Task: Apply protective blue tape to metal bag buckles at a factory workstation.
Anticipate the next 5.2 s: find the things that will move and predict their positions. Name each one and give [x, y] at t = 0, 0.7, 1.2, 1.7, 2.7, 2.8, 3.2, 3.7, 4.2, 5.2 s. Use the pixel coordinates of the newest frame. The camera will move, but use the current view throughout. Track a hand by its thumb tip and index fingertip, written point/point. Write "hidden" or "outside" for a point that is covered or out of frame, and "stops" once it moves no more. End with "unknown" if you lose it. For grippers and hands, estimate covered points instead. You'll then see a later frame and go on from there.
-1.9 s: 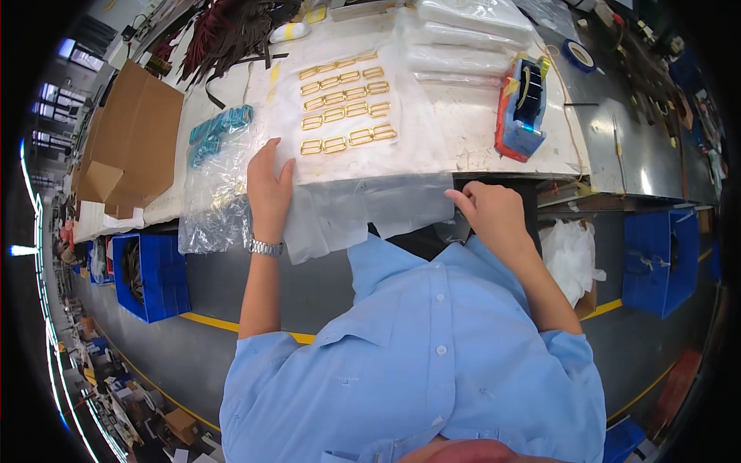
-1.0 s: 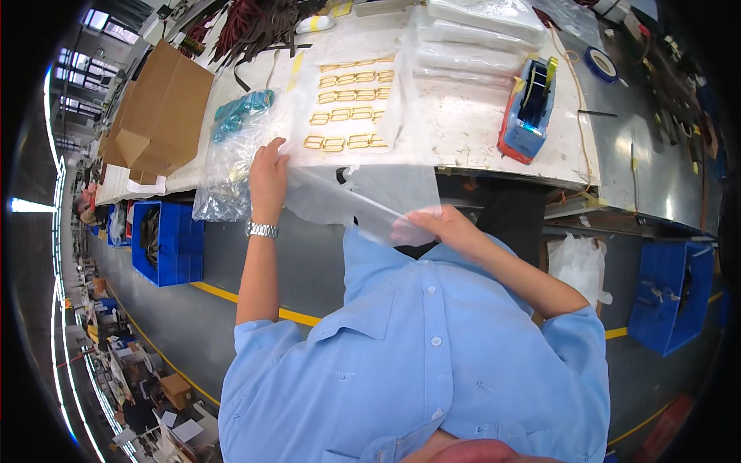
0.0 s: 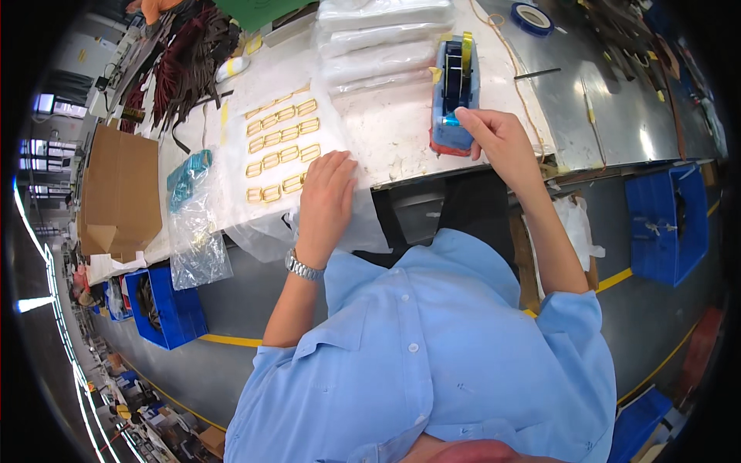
gold metal buckle: hidden [311, 172] [305, 170] [446, 178] [444, 198] [445, 197] [449, 189] [465, 191] [463, 193] [424, 191]
blue protective tape strip: [452, 119] [462, 105] [445, 158] [441, 156] [439, 162] [440, 161] [442, 159] [445, 159] [448, 159] [449, 167]
left hand: [352, 180]/[353, 163] [309, 181]/[306, 175] [303, 175]/[300, 171] [422, 176]/[419, 173] [433, 193]/[432, 199] [435, 193]/[434, 198] [435, 188]/[433, 195] [438, 187]/[442, 189] [445, 193]/[444, 186] [417, 190]/[416, 201]
right hand: [463, 115]/[458, 119] [464, 110]/[462, 112] [441, 194]/[443, 203] [436, 204]/[434, 209] [437, 214]/[428, 199] [436, 213]/[428, 197] [435, 205]/[426, 197] [446, 204]/[431, 202] [447, 204]/[432, 206] [447, 206]/[445, 201]

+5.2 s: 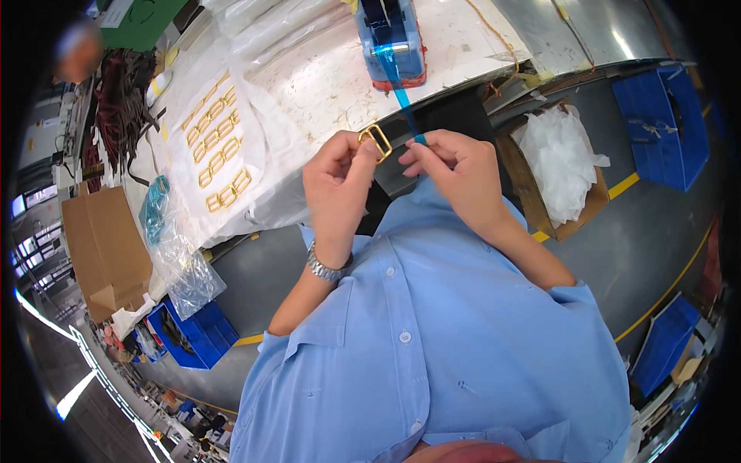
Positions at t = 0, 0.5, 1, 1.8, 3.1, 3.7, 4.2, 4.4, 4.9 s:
gold metal buckle: [375, 142] [405, 130] [410, 137] [354, 140] [373, 141] [376, 144] [385, 147] [392, 144] [395, 143]
left hand: [373, 142]/[376, 154] [401, 132]/[406, 142] [406, 143]/[409, 147] [343, 142]/[357, 148] [361, 143]/[369, 144] [365, 145]/[369, 144] [378, 145]/[383, 147] [390, 142]/[393, 146] [392, 140]/[395, 144]
right hand: [415, 150]/[411, 144] [407, 157]/[401, 159] [417, 91]/[400, 90] [407, 128]/[404, 126] [402, 141]/[406, 136] [405, 141]/[407, 143] [406, 151]/[406, 145] [408, 153]/[402, 144] [412, 157]/[403, 143]

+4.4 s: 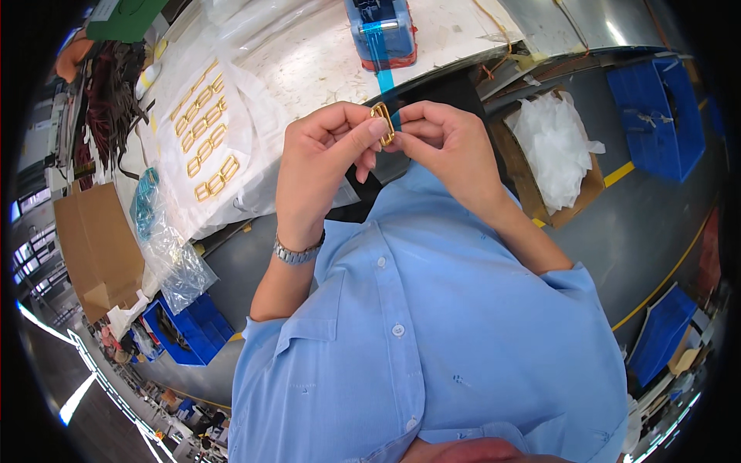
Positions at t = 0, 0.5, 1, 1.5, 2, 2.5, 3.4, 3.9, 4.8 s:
gold metal buckle: [383, 124] [386, 124] [387, 125] [388, 125] [389, 119] [394, 116] [396, 117] [393, 109] [392, 100]
blue protective tape strip: [386, 82] [383, 82] [382, 82] [383, 82] [383, 80] [386, 81] [388, 79] [387, 71] [387, 63]
left hand: [381, 122]/[384, 126] [383, 120]/[386, 124] [385, 120]/[387, 126] [386, 121]/[389, 127] [385, 113]/[389, 120] [391, 117]/[393, 123] [392, 110]/[399, 116] [386, 102]/[395, 113] [386, 98]/[398, 108]
right hand: [399, 134]/[393, 125] [403, 139]/[394, 124] [401, 138]/[389, 128] [400, 140]/[386, 128] [391, 140]/[384, 128] [395, 134]/[385, 123] [407, 140]/[397, 112] [398, 132]/[395, 93] [390, 118]/[385, 82]

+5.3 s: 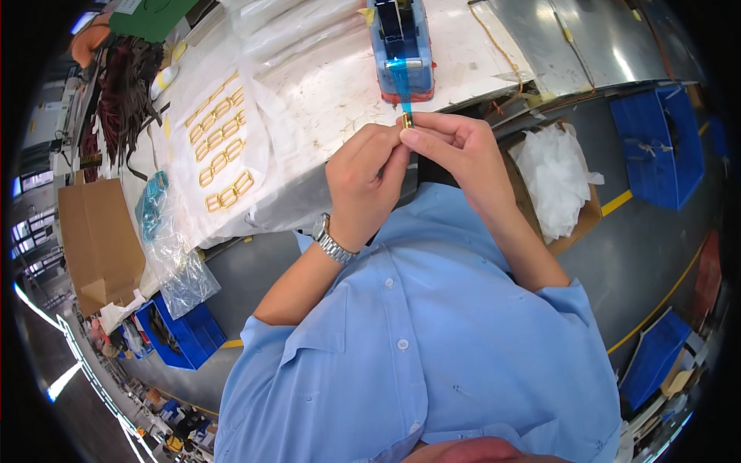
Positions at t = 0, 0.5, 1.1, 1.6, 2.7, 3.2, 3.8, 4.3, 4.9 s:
gold metal buckle: [408, 123] [401, 110] [398, 94] [402, 91] [389, 166] [363, 126] [343, 92] stops
blue protective tape strip: [404, 93] [398, 83] [397, 74] [395, 72] hidden hidden [399, 58] [415, 110] [421, 108]
left hand: [401, 140]/[404, 134] [399, 109]/[399, 122] [391, 82]/[377, 101] [392, 117]/[392, 85] [380, 179]/[380, 149] [360, 141]/[359, 114] [351, 69]/[351, 39] [376, 18]/outside [231, 87]/[229, 77]
right hand: [409, 136]/[397, 119] [411, 118]/[393, 124] [389, 113]/[385, 87] [388, 100]/[384, 91] [405, 154]/[390, 160] [409, 134]/[397, 143] [398, 47]/[404, 58] [421, 150]/[418, 158] [428, 152]/[422, 157]

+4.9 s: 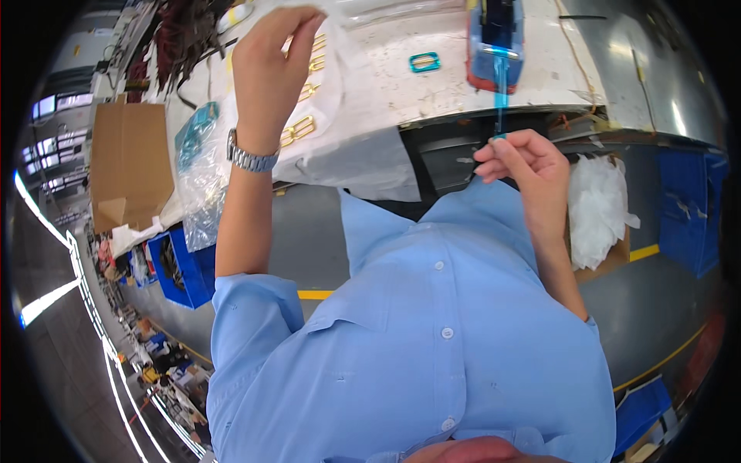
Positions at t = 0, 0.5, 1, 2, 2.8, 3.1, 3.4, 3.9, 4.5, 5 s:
gold metal buckle: [303, 126] [301, 125] [423, 118] [493, 132] [494, 130] [492, 129] [490, 126] [486, 112] [492, 99] [491, 79]
blue protective tape strip: [500, 98] [493, 97] [493, 98] [489, 96] [490, 96] [489, 97] [487, 92] [486, 76] [489, 70] [490, 62]
left hand: [318, 27]/[318, 18] [300, 137]/[298, 133] [394, 110]/[399, 114] [483, 129]/[480, 133] [479, 121]/[484, 123] [483, 122]/[488, 128] [480, 117]/[485, 130] [478, 109]/[482, 121] [475, 119]/[473, 112] [484, 90]/[482, 94]
right hand: [498, 141]/[490, 144] [495, 140]/[484, 130] [491, 144]/[480, 134] [489, 150]/[475, 132] [491, 146]/[476, 134] [492, 146]/[475, 138] [487, 148]/[476, 141] [483, 129]/[491, 88] [487, 111]/[483, 92] [493, 98]/[481, 87]

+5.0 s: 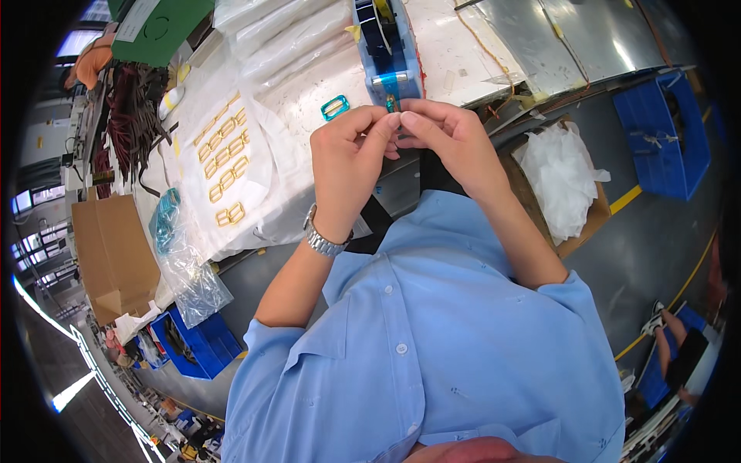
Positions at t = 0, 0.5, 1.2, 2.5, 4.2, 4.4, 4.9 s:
gold metal buckle: [393, 106] [389, 104] [389, 121] [389, 177] hidden hidden hidden
blue protective tape strip: [391, 88] [387, 88] [384, 92] hidden [382, 63] [390, 99] [399, 127]
left hand: [392, 118]/[393, 121] [388, 106]/[391, 122] [382, 107]/[376, 128] [389, 199]/[383, 160] [366, 41]/[374, 18] [366, 42]/[371, 9] [361, 40]/[372, 7]
right hand: [401, 123]/[392, 114] [392, 126]/[381, 115] [389, 132]/[388, 112] [402, 172]/[390, 156] [388, 59]/[387, 68] [398, 111]/[393, 121] [407, 172]/[405, 177]

